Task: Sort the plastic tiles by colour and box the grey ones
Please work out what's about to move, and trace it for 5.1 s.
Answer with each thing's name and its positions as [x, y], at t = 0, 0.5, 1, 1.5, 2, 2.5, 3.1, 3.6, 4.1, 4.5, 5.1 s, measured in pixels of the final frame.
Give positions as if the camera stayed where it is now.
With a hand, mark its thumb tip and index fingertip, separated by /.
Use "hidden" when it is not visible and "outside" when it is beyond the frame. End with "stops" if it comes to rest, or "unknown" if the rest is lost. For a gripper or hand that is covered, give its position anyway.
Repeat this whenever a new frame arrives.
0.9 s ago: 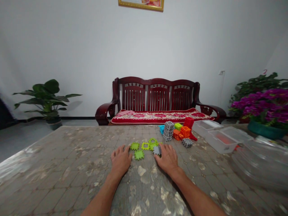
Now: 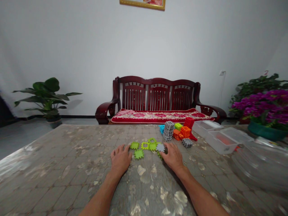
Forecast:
grey square tile: [160, 148] [161, 148] [161, 144] [174, 120] [171, 121] stops
yellow-green square frame tile: [145, 146] [145, 146] [145, 146] [145, 146] [145, 146] [145, 146] [145, 146] [143, 147] [156, 138] [173, 147] [173, 147]
right hand: [163, 151]/[163, 144] [164, 152]/[163, 144] [164, 148]/[164, 142] [174, 123]/[178, 118] [172, 123]/[175, 119] [172, 124]/[175, 120] [165, 130]/[163, 126] [144, 149]/[142, 143] [160, 135]/[155, 135] [177, 147]/[174, 143] [177, 151]/[175, 144]

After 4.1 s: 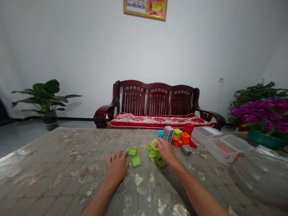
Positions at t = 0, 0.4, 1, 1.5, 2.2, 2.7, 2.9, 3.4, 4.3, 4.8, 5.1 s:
yellow-green square frame tile: [155, 144] [172, 155] [173, 155] [183, 129] [178, 130] stops
yellow-green pentagon ring tile: [158, 155] [158, 155] [158, 155] [158, 155] [158, 155] [158, 155] [158, 155] [158, 153] [164, 155] [167, 152] [183, 134]
right hand: [159, 141]/[154, 141] [177, 154]/[173, 150] [176, 158]/[175, 151] [184, 131]/[187, 126] [180, 131]/[182, 127] [179, 130]/[178, 127] [164, 150]/[161, 147] [159, 154]/[158, 149] [171, 156]/[168, 150] [171, 156]/[170, 146] [182, 137]/[185, 131]

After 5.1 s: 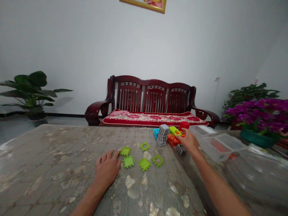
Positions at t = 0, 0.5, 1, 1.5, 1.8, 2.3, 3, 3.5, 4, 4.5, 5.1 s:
yellow-green pentagon ring tile: [178, 133] [174, 127] stops
green solid square tile: [126, 152] [126, 152] [126, 152] [126, 152] [126, 152] [127, 155] [126, 157] [124, 149] [125, 158] [126, 160] [126, 160]
light green solid square tile: [129, 162] [129, 162] [129, 162] [130, 162] [132, 159] [130, 161] [133, 158] [126, 146] [138, 160] stops
green solid pentagon tile: [144, 164] [144, 164] [144, 164] [143, 163] [145, 156] [148, 156] stops
left hand: [118, 159]/[119, 152] [117, 160]/[118, 152] [118, 160]/[119, 152] [128, 165]/[131, 158] [132, 164]/[133, 164] [125, 154]/[128, 151] [125, 160]/[123, 153] [120, 147]/[121, 151] [124, 147]/[123, 148] [145, 150]/[141, 143] [145, 147]/[147, 141]
right hand: [177, 135]/[181, 129] [174, 128]/[178, 124] [173, 130]/[173, 127] [143, 169]/[141, 161] [147, 154]/[146, 160] [157, 149]/[154, 147] [161, 153]/[156, 151] [164, 150]/[159, 150] stops

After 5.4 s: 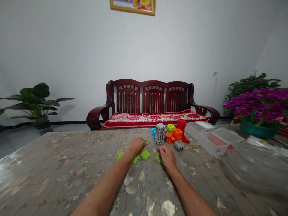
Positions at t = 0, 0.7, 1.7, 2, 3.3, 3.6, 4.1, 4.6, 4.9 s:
light green solid square tile: [136, 158] [136, 158] [136, 158] [136, 158] [136, 158] [136, 158] [139, 157] [167, 147] [167, 147]
green solid pentagon tile: [146, 155] [146, 155] [146, 155] [146, 154] [167, 147] [167, 148] [167, 148] hidden hidden
green pentagon ring tile: [158, 158] [158, 158] [156, 153] [149, 154] [167, 149] [167, 150] [167, 150] hidden hidden
left hand: [144, 145]/[145, 145] [132, 148]/[131, 143] [106, 158]/[107, 151] [104, 156]/[106, 150] [110, 157]/[113, 151] stops
right hand: [161, 148]/[157, 149] [161, 148]/[158, 148] [157, 157]/[159, 147] [148, 156]/[151, 143] [169, 151]/[171, 146] [150, 157]/[150, 148] [145, 158]/[145, 149] [170, 149]/[174, 142] [170, 150]/[173, 145]

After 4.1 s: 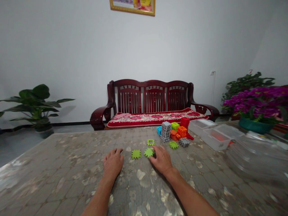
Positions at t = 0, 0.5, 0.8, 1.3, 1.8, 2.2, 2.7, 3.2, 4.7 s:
green solid square tile: [136, 154] [136, 154] [136, 154] [136, 154] [136, 154] [136, 154] [136, 154] [136, 154] [174, 143]
light green solid square tile: [149, 153] [174, 143] [174, 144] [174, 144] [174, 144] [174, 144] [174, 144] [174, 144] hidden
green square frame tile: [151, 142] [151, 142] [151, 142] [151, 143] [155, 150] [155, 149] [174, 142] [176, 142] hidden
right hand: [153, 155]/[153, 146] [176, 146]/[179, 139] [176, 146]/[178, 142] [153, 150]/[151, 141] [158, 153]/[155, 148] [158, 151]/[157, 145] [176, 144]/[180, 138] [163, 148]/[162, 142] [175, 145]/[178, 140]

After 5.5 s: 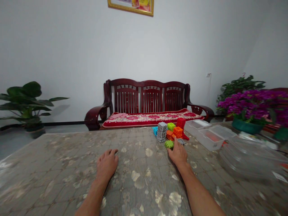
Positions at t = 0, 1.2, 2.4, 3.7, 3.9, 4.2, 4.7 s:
left hand: [114, 156]/[116, 151] [119, 157]/[118, 150] [121, 164]/[120, 156] stops
right hand: [170, 148]/[175, 138] [163, 150]/[163, 153] [165, 153]/[163, 152] [165, 153]/[163, 152] [165, 153]/[163, 152] [165, 154]/[162, 152] [168, 153]/[164, 151]

